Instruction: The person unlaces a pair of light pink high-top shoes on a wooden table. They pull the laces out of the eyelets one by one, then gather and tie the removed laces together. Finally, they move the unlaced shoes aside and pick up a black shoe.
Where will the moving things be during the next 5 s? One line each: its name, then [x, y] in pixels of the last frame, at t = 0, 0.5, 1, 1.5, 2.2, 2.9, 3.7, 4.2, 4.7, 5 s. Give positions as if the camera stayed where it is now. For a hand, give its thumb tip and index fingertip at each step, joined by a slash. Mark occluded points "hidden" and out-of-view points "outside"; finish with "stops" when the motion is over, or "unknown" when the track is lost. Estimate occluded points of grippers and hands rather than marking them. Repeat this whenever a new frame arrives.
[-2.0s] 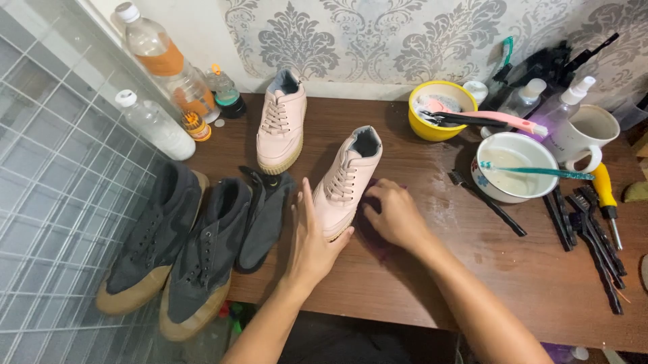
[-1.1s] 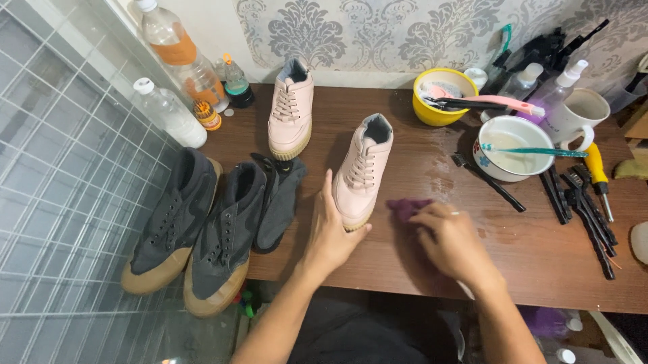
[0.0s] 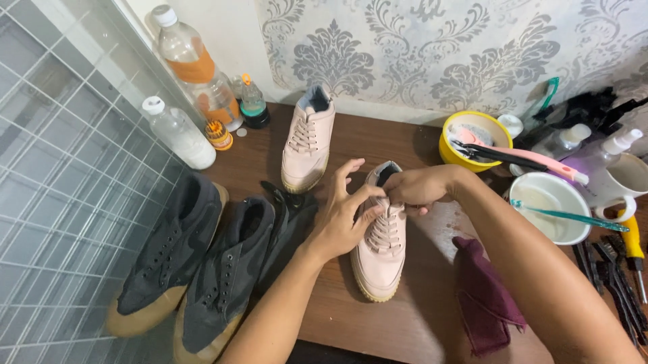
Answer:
maroon cloth: [484, 296] [484, 296] [484, 296] [484, 296] [484, 296] [484, 296] [484, 296] [553, 318] [545, 309] [545, 309]
light pink shoelace: [383, 229] [385, 224] [393, 227] [400, 228] [403, 217] [397, 221] [392, 219] [398, 226] stops
left hand: [384, 207]/[381, 195] [385, 205]/[382, 193] [390, 214]/[386, 199] [399, 212]/[391, 209] [386, 211]/[392, 205] [394, 212]/[393, 212] [344, 177]/[346, 189] [384, 193]/[379, 169] [422, 189]/[409, 203] [424, 187]/[405, 205]
right hand: [398, 201]/[387, 206] [394, 196]/[393, 177] [402, 208]/[410, 210] [419, 210]/[427, 198] [524, 202]/[568, 216] [454, 206]/[457, 192] [453, 222]/[448, 196] [510, 292]/[509, 275] [410, 223]/[414, 229] [416, 230]/[416, 233]

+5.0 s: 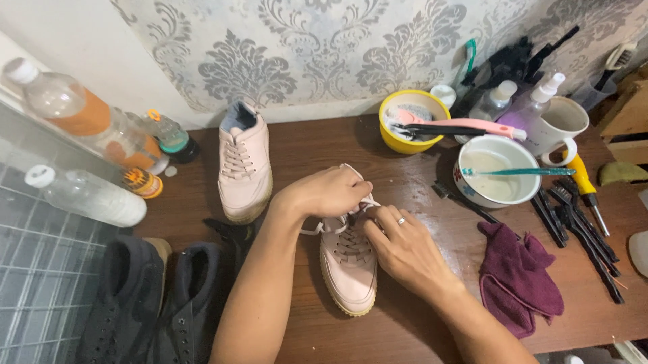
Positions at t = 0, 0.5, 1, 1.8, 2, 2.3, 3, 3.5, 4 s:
light pink sneaker: [349, 248] [349, 251] [344, 253] [353, 248] [346, 249] [350, 248] [350, 242] [350, 228] [353, 227]
left hand: [368, 188]/[356, 211] [360, 190]/[355, 210] [355, 191]/[357, 205] [354, 208]/[360, 216] [352, 211]/[360, 216] [355, 206]/[365, 211] [357, 189]/[364, 196] [354, 186]/[361, 190] [351, 187]/[359, 191]
right hand: [374, 233]/[374, 236] [363, 245]/[368, 240] [353, 263]/[368, 256] [376, 230]/[371, 222] [348, 244]/[347, 231] [352, 234]/[352, 225] [351, 241]/[358, 243] [340, 255]/[354, 244] [338, 298]/[344, 281]

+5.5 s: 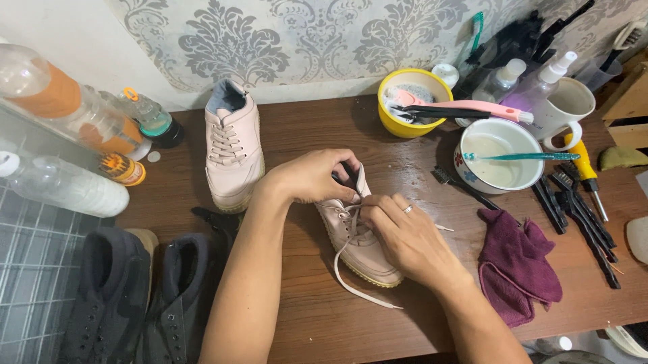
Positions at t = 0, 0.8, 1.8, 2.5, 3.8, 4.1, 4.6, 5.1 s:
light pink shoelace: [353, 229] [363, 220] [347, 220] [351, 229] [351, 233] [369, 216] [377, 218] [378, 207]
left hand: [356, 198]/[358, 177] [354, 205]/[357, 175] [354, 201]/[361, 177] [351, 181]/[356, 175] [362, 186]/[360, 176] [363, 185]/[360, 174] stops
right hand: [368, 222]/[368, 224] [381, 249]/[400, 261] [350, 225]/[350, 217] [337, 326]/[339, 301] [368, 223]/[372, 226] [401, 241]/[427, 252] [410, 221]/[410, 210] [353, 236]/[350, 223]

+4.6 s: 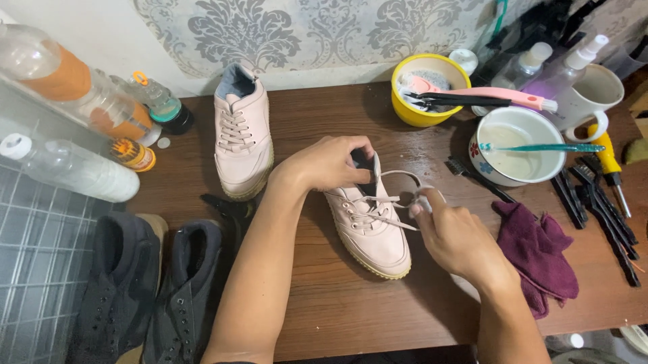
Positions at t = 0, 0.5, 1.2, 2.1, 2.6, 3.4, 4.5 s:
light pink sneaker: [369, 215] [359, 215] [362, 215] [361, 217] [357, 216] [359, 212] [357, 205]
light pink shoelace: [387, 208] [388, 196] [376, 215] [369, 219] [365, 217] [371, 213] [370, 201]
left hand: [379, 178]/[372, 164] [377, 178]/[373, 164] [368, 176]/[366, 165] [377, 178]/[370, 164] [374, 180]/[369, 166] [371, 185]/[369, 165] [352, 180]/[356, 154]
right hand: [421, 212]/[421, 200] [362, 225]/[359, 212] [413, 297]/[416, 302] [392, 221]/[384, 209] [379, 219]/[372, 215] [379, 224]/[391, 222] [393, 211]/[406, 171]

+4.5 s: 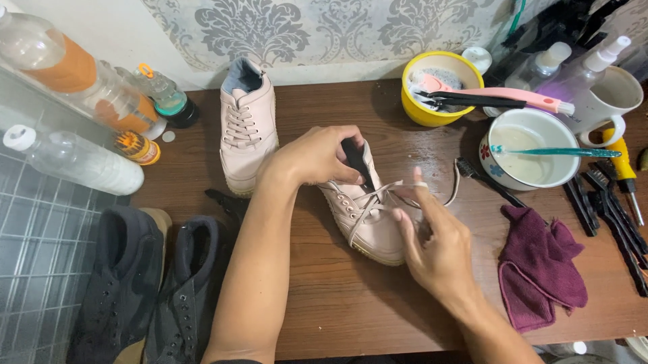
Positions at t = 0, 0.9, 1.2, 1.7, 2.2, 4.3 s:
light pink shoelace: [377, 202] [386, 204] [388, 203] [396, 186] [363, 216] hidden
right hand: [400, 213]/[414, 172] [428, 190]/[446, 197] [417, 199]/[458, 159] [362, 228]/[362, 221] outside unknown

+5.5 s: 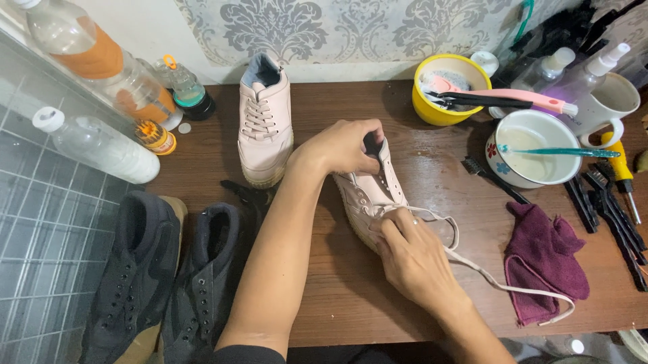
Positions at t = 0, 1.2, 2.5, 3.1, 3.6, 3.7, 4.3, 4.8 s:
light pink sneaker: [373, 197] [376, 200] hidden hidden [383, 209] [382, 206] [372, 181] [372, 182]
light pink shoelace: [440, 238] [428, 208] hidden [355, 50] [328, 131] [310, 137] [271, 190] [271, 190]
left hand: [374, 170]/[377, 149] [386, 166]/[379, 146] [415, 108]/[429, 145] [170, 7]/[235, 12] [227, 2]/outside outside [268, 94]/[247, 78] [255, 78]/[237, 63]
right hand: [383, 233]/[382, 231] [458, 189]/[458, 188] unknown

